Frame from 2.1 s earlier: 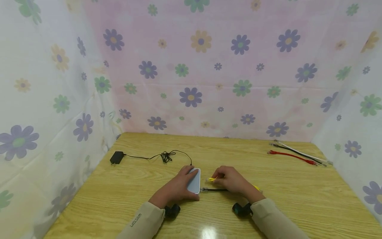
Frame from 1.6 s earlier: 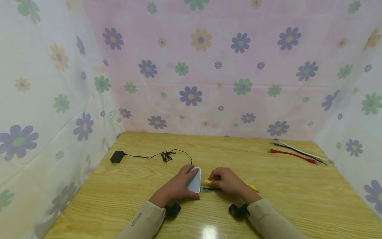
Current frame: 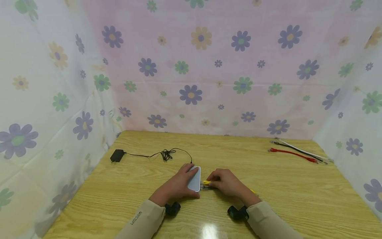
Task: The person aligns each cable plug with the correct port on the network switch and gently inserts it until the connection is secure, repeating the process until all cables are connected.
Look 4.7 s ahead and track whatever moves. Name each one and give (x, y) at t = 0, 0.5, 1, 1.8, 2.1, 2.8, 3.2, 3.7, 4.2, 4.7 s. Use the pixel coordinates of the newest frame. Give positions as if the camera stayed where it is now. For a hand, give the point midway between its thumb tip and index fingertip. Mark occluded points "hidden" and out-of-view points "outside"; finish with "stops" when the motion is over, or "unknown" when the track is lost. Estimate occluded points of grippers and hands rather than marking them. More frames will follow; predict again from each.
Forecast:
right hand: (204, 182) (203, 182) (203, 182) (202, 183) (202, 183) (202, 183) (205, 183) (218, 174) (229, 162) (239, 156)

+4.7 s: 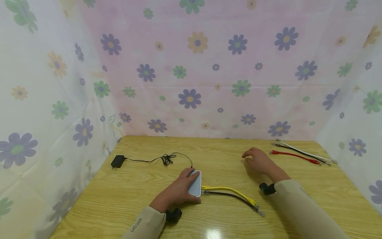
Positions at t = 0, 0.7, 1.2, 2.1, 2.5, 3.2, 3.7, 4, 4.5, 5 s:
red network cable: (295, 155) (295, 155) (295, 155) (297, 157) (295, 157) (290, 157) (280, 156) (273, 157) (264, 159) (254, 162)
right hand: (240, 159) (256, 151) (263, 150) (270, 155) (267, 156) (262, 156) (254, 154) (250, 154) (242, 156) (233, 160)

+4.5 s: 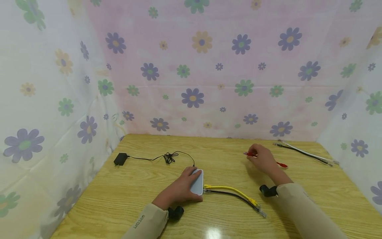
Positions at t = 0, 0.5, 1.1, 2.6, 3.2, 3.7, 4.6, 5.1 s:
red network cable: (267, 158) (257, 161) (249, 164) (237, 176) (233, 179) (231, 180) stops
right hand: (244, 155) (235, 159) (228, 164) (212, 177) (207, 180) (205, 181) stops

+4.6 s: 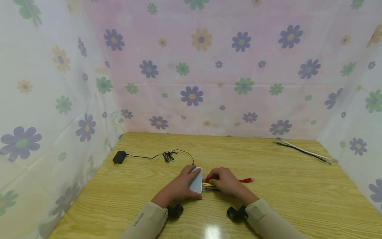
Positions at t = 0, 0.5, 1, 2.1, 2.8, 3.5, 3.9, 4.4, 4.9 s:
right hand: (204, 180) (203, 181) (202, 181) (203, 181) (214, 179) (230, 168) (241, 159) (255, 152) (264, 146)

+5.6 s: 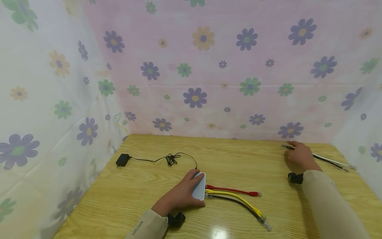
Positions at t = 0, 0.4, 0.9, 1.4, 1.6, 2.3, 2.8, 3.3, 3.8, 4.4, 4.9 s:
black network cable: (317, 157) (316, 158) (314, 161) (312, 163) (310, 164) (302, 163) (291, 165) (277, 165) (266, 168) (254, 169) (244, 171)
right hand: (283, 146) (283, 148) (282, 153) (278, 156) (276, 156) (269, 155) (259, 155) (247, 157) (237, 159) (228, 164) (221, 170)

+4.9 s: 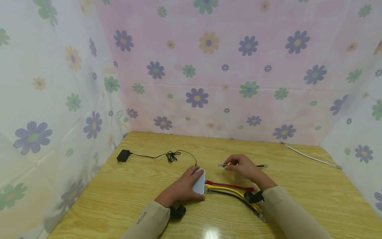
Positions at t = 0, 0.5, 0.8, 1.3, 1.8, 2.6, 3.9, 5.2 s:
black network cable: (244, 165) (239, 169) (238, 171) (235, 174) (233, 174) (232, 175) (232, 176) (233, 182)
right hand: (220, 167) (215, 172) (213, 174) (210, 177) (208, 178) stops

